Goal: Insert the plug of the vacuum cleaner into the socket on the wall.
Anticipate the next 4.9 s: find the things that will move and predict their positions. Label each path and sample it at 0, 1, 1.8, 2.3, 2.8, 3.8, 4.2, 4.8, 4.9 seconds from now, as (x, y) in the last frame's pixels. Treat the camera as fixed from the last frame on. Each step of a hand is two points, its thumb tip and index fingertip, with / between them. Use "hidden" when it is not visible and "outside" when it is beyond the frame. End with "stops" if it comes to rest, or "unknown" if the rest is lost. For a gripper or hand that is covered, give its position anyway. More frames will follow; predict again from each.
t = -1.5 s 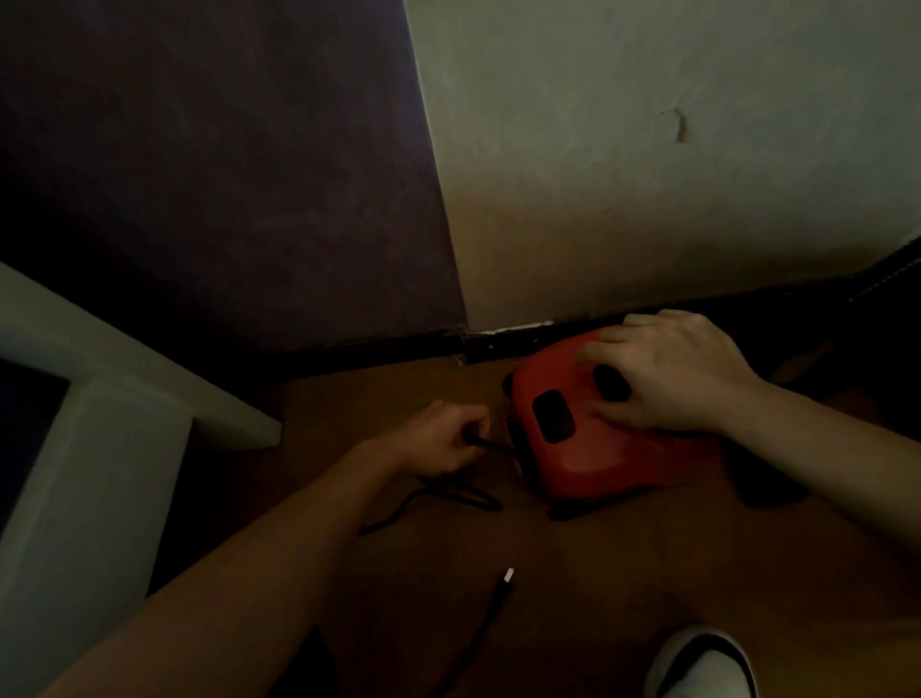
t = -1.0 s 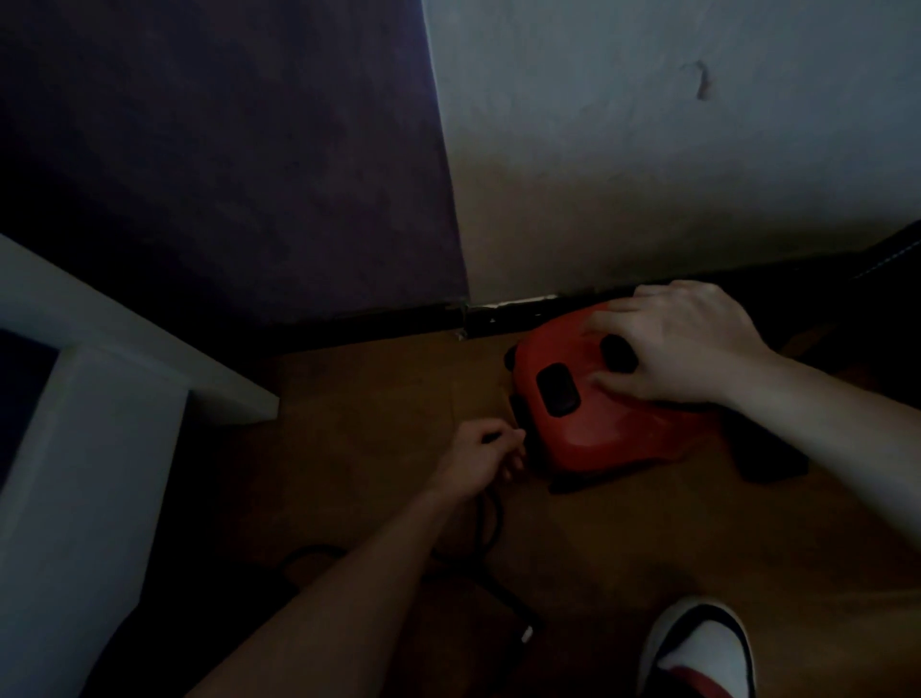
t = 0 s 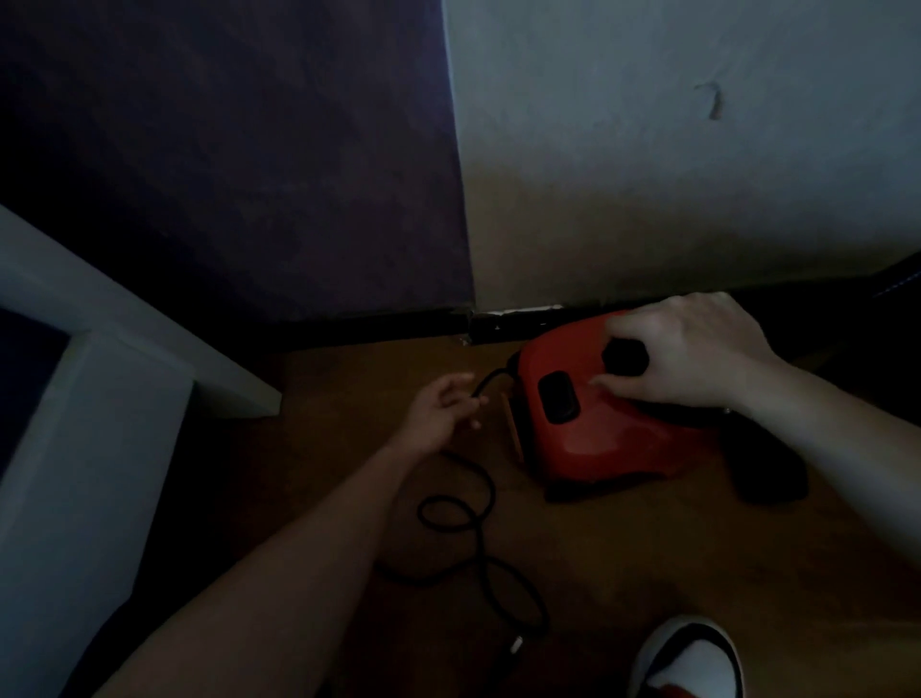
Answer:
black power cord with plug: (476, 521) (460, 531) (407, 519) (414, 518) (422, 525) (323, 384) (74, 31) hidden hidden
left hand: (473, 405)/(475, 384) (473, 434)/(478, 450) (390, 434)/(392, 416) (407, 541)/(400, 523) (526, 674)/(499, 615) (333, 384)/(326, 382) (66, 28)/(94, 67) unknown
right hand: (588, 387)/(618, 360) (589, 385)/(618, 357) (394, 470)/(392, 432) (398, 473)/(393, 466) (415, 489)/(410, 479) (374, 442)/(356, 368) (173, 181)/(136, 22) unknown

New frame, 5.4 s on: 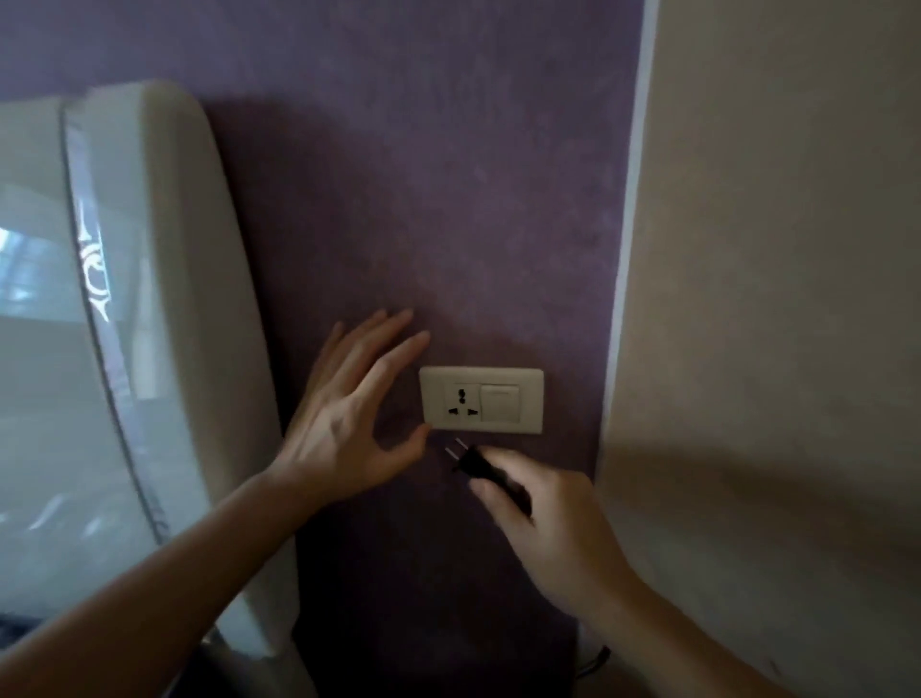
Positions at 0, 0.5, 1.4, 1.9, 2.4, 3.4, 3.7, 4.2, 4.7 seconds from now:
black power cord with plug: (478, 465) (470, 459) (470, 425) (472, 421) (471, 414) (458, 413) (456, 414) (477, 418) (477, 418)
left hand: (426, 421)/(417, 332) (403, 420)/(383, 326) (413, 440)/(393, 332) (415, 434)/(396, 334) (414, 433)/(398, 335) (408, 436)/(396, 337) (412, 442)/(396, 338) (426, 363)/(422, 282) outside
right hand: (476, 481)/(463, 442) (460, 468)/(463, 446) (453, 429)/(472, 434) (459, 431)/(472, 444) (457, 421)/(469, 439) (448, 413)/(464, 457) (449, 413)/(461, 460) (515, 395)/(529, 392) outside

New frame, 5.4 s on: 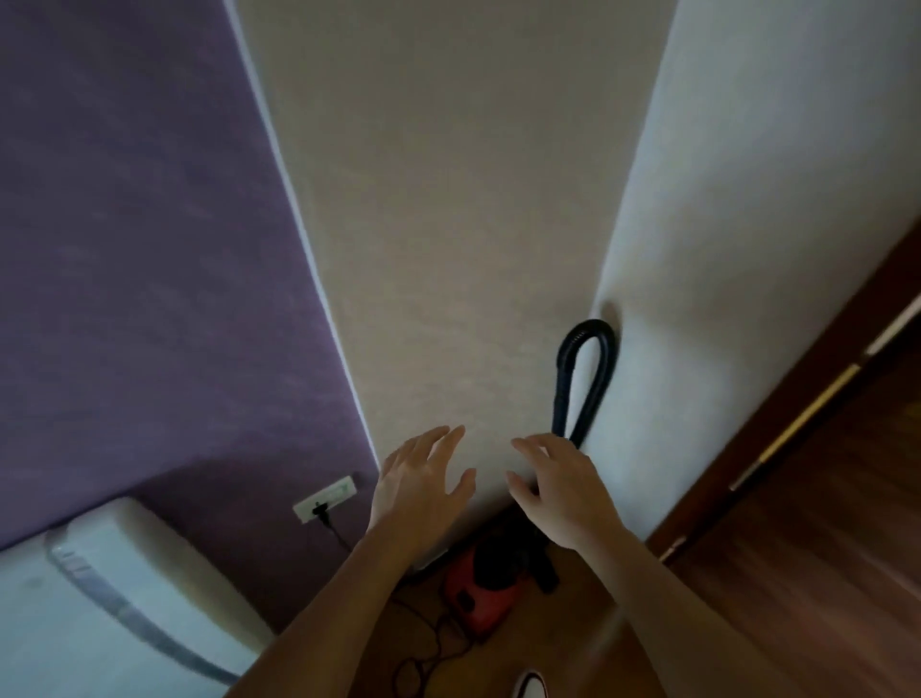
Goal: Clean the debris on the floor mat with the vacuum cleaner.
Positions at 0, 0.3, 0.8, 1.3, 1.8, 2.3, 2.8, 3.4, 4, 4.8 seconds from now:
black vacuum wand with hose and floor nozzle: (584, 420) (584, 420) (584, 420) (579, 433) (588, 452) (599, 544) outside outside outside outside
left hand: (473, 471)/(460, 427) (535, 422)/(519, 395) (580, 367)/(553, 347) (574, 372)/(567, 364) (598, 386)/(585, 381) (634, 433)/(622, 407) (669, 545)/(658, 531) outside outside outside
right hand: (507, 467)/(511, 433) (554, 432)/(559, 407) (574, 399)/(578, 386) (548, 390)/(551, 386) (567, 410)/(573, 406) (599, 456)/(606, 447) (623, 565)/(629, 559) outside outside outside

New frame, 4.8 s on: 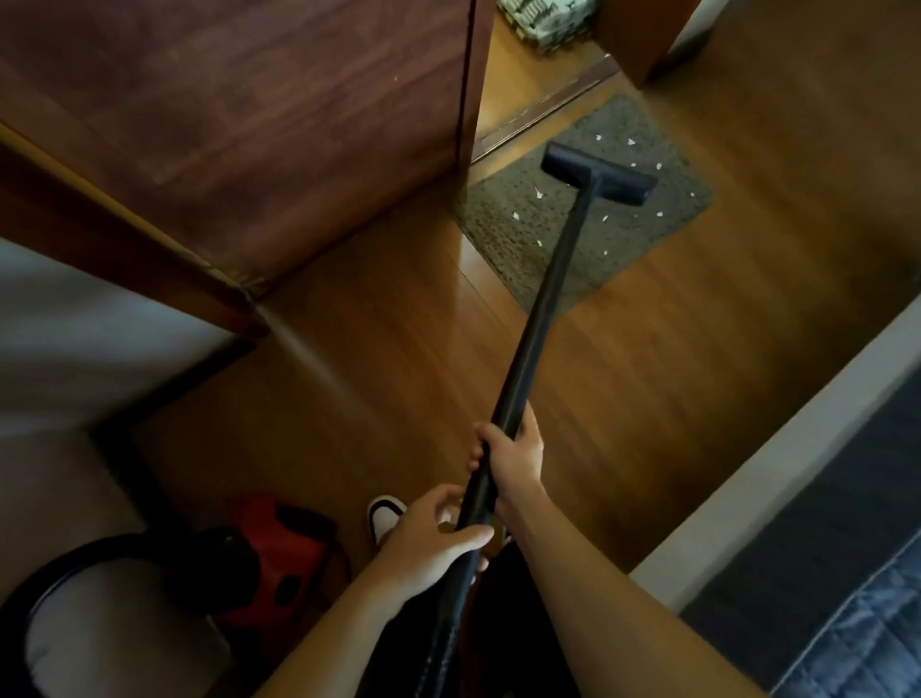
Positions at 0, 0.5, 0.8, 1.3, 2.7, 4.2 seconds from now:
black vacuum wand with hose and floor nozzle: (530, 353) (476, 397) (458, 430) (428, 467) (394, 492) (479, 405)
left hand: (491, 532)/(481, 509) (481, 601)/(471, 578) (472, 591)/(466, 581) (443, 609)/(441, 598) (311, 643)/(287, 597) (468, 497)/(467, 481)
right hand: (476, 433)/(501, 397) (440, 509)/(456, 472) (432, 515)/(444, 483) (424, 535)/(446, 485) (398, 583)/(416, 532) (464, 500)/(486, 459)

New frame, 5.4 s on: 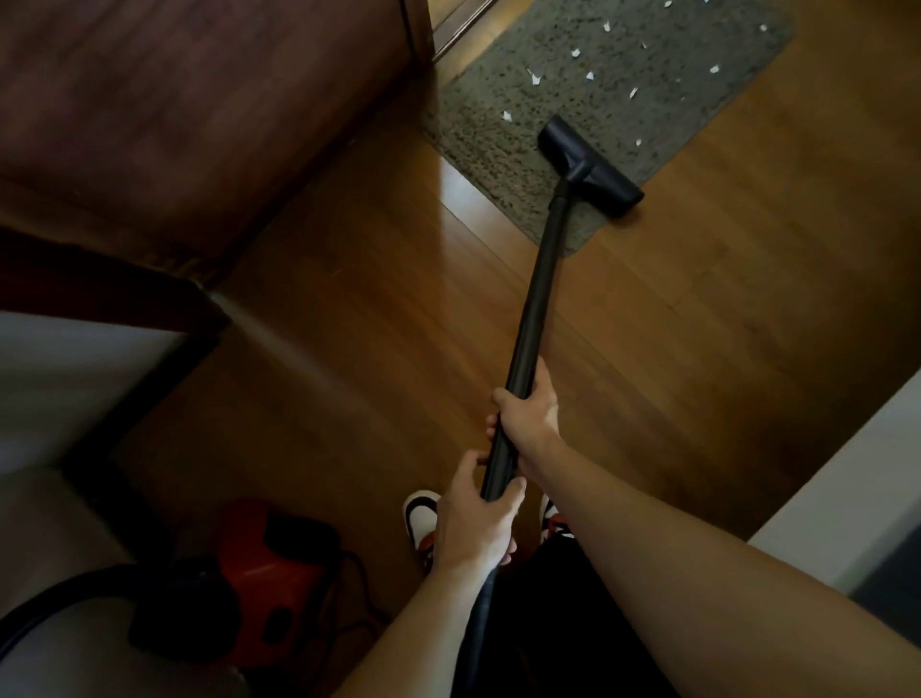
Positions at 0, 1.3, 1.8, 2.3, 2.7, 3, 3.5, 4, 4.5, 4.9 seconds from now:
black vacuum wand with hose and floor nozzle: (534, 317) (519, 305) (571, 261) (509, 318) (459, 367) (454, 377) (493, 309) (560, 214) (519, 244) (418, 273)
left hand: (522, 475)/(507, 469) (506, 459)/(491, 445) (569, 388)/(550, 382) (492, 465)/(477, 451) (443, 536)/(425, 507) (442, 549)/(421, 518) (492, 447)/(477, 423) (570, 349)/(552, 336) (519, 379)/(503, 365) (422, 415)/(407, 398)
right hand: (496, 394)/(531, 352) (482, 389)/(520, 348) (536, 331)/(564, 292) (469, 396)/(510, 353) (421, 458)/(463, 410) (419, 472)/(462, 418) (465, 383)/(493, 342) (530, 301)/(549, 264) (488, 328)/(513, 288) (397, 362)/(431, 319)

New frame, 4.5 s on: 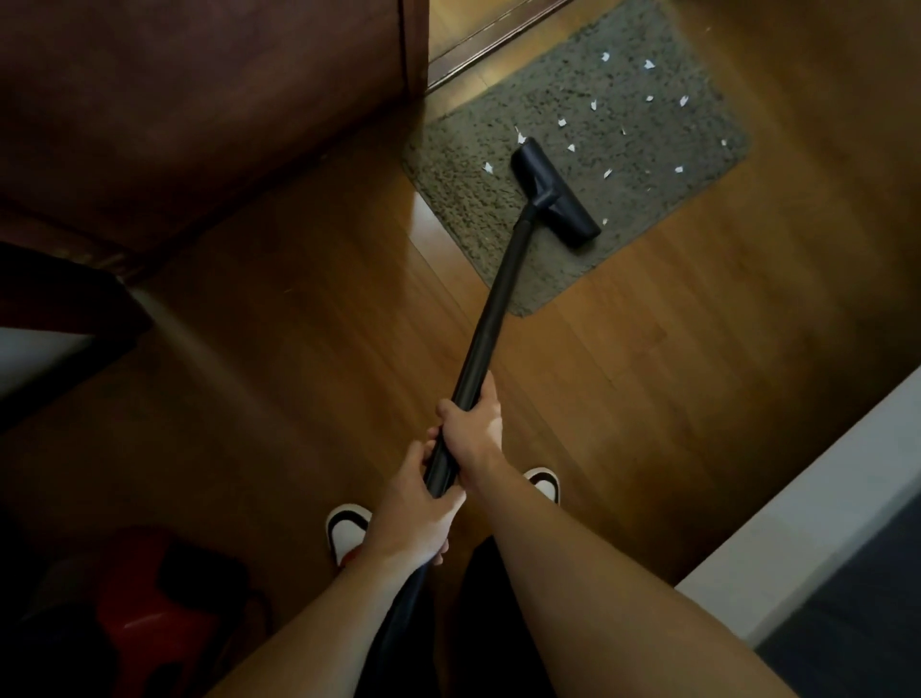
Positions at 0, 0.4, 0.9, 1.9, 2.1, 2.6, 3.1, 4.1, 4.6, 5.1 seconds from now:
black vacuum wand with hose and floor nozzle: (486, 334) (380, 347) (380, 333) (501, 222) (498, 231) (451, 315) (468, 374) (612, 248) (616, 235) (504, 285)
left hand: (468, 478)/(454, 461) (364, 507)/(351, 481) (364, 487)/(351, 460) (500, 341)/(484, 330) (495, 353)/(478, 340) (425, 463)/(411, 435) (416, 526)/(410, 494) (570, 361)/(562, 346) (574, 349)/(563, 333) (457, 409)/(449, 395)
right hand: (443, 408)/(473, 367) (344, 432)/(386, 387) (348, 415)/(384, 372) (469, 294)/(489, 265) (464, 303)/(486, 272) (408, 391)/(442, 353) (412, 443)/(458, 410) (551, 309)/(584, 291) (552, 298)/(585, 280) (445, 348)/(485, 324)

